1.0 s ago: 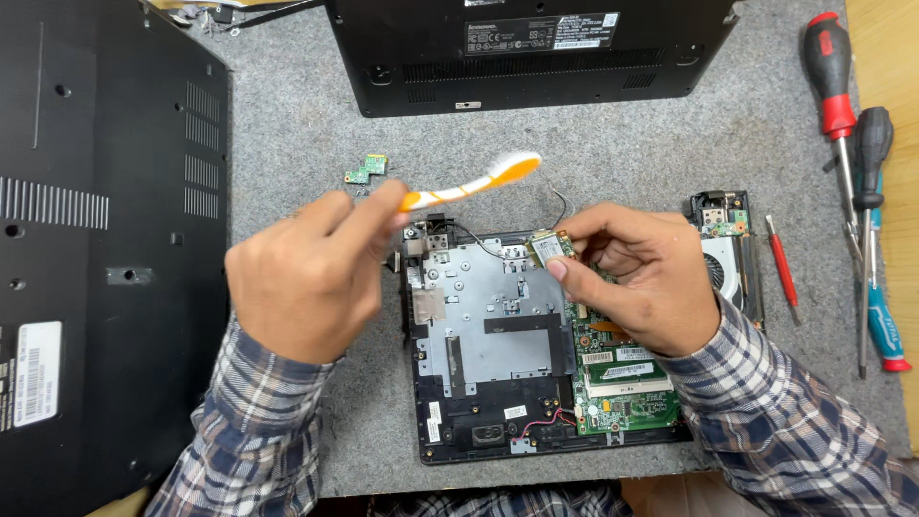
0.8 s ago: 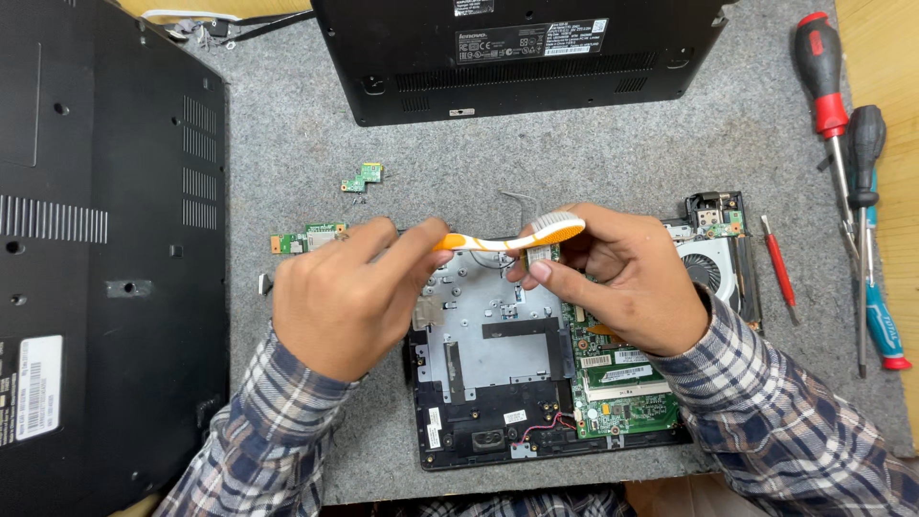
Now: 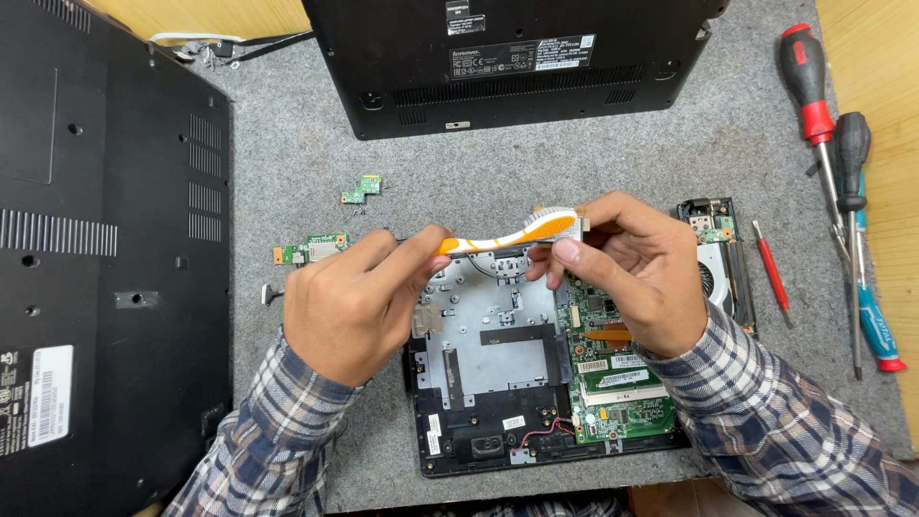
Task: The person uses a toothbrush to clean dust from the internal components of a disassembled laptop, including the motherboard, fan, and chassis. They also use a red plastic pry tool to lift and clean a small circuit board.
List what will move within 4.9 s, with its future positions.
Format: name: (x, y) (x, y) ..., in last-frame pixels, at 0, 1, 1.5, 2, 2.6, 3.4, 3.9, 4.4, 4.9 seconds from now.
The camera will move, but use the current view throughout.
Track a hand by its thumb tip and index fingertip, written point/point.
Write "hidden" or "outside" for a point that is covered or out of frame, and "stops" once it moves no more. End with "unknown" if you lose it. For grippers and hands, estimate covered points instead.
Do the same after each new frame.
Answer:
orange and white toothbrush: (477, 246) (506, 255) (493, 255) (489, 276) (517, 387) (446, 224) (479, 258) (482, 264) (511, 306)
small wireless card with white label: (566, 233) (546, 238) (538, 245) (521, 256) (503, 269) (553, 233) (533, 243) (535, 249) (518, 281)
left hand: (438, 254)/(443, 236) (455, 255)/(463, 233) (443, 252)/(452, 232) (492, 288)/(491, 267) (472, 290)/(490, 300) (408, 234)/(404, 228) (437, 259)/(418, 263) (435, 260)/(422, 257) (473, 299)/(473, 265)
right hand: (558, 249)/(554, 241) (562, 239)/(544, 254) (549, 248)/(532, 255) (519, 294)/(510, 279) (527, 306)/(511, 269) (558, 239)/(563, 237) (542, 271)/(554, 254) (546, 276)/(559, 262) (523, 294)/(524, 273)

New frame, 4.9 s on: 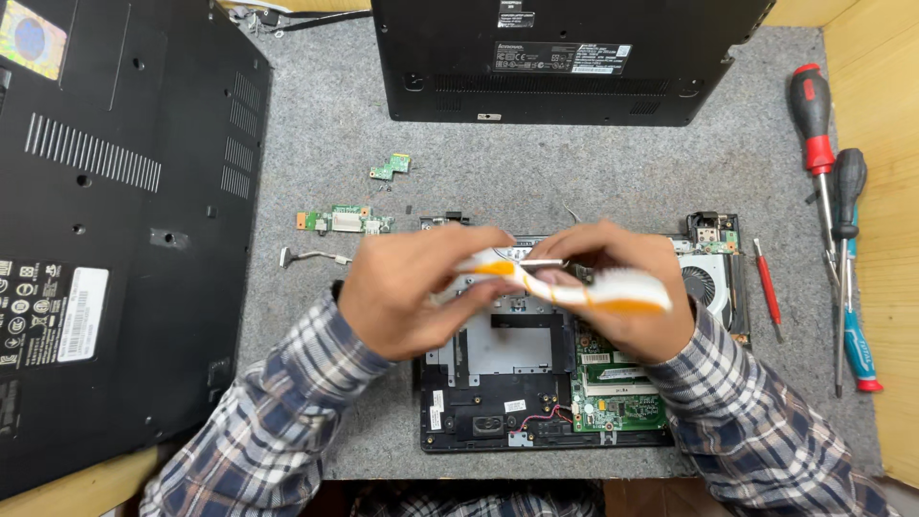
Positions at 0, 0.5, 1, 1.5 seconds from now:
orange and white toothbrush: (534, 284) (538, 383) (534, 243) (518, 232)
small wireless card with white label: (541, 264) (527, 311) (580, 219) (609, 205)
left hand: (499, 275)/(502, 243) (504, 302)/(525, 313) (492, 249)/(487, 234) (483, 246)/(477, 237)
right hand: (543, 278)/(545, 259) (544, 318)/(518, 284) (588, 245)/(589, 201) (604, 232)/(627, 215)

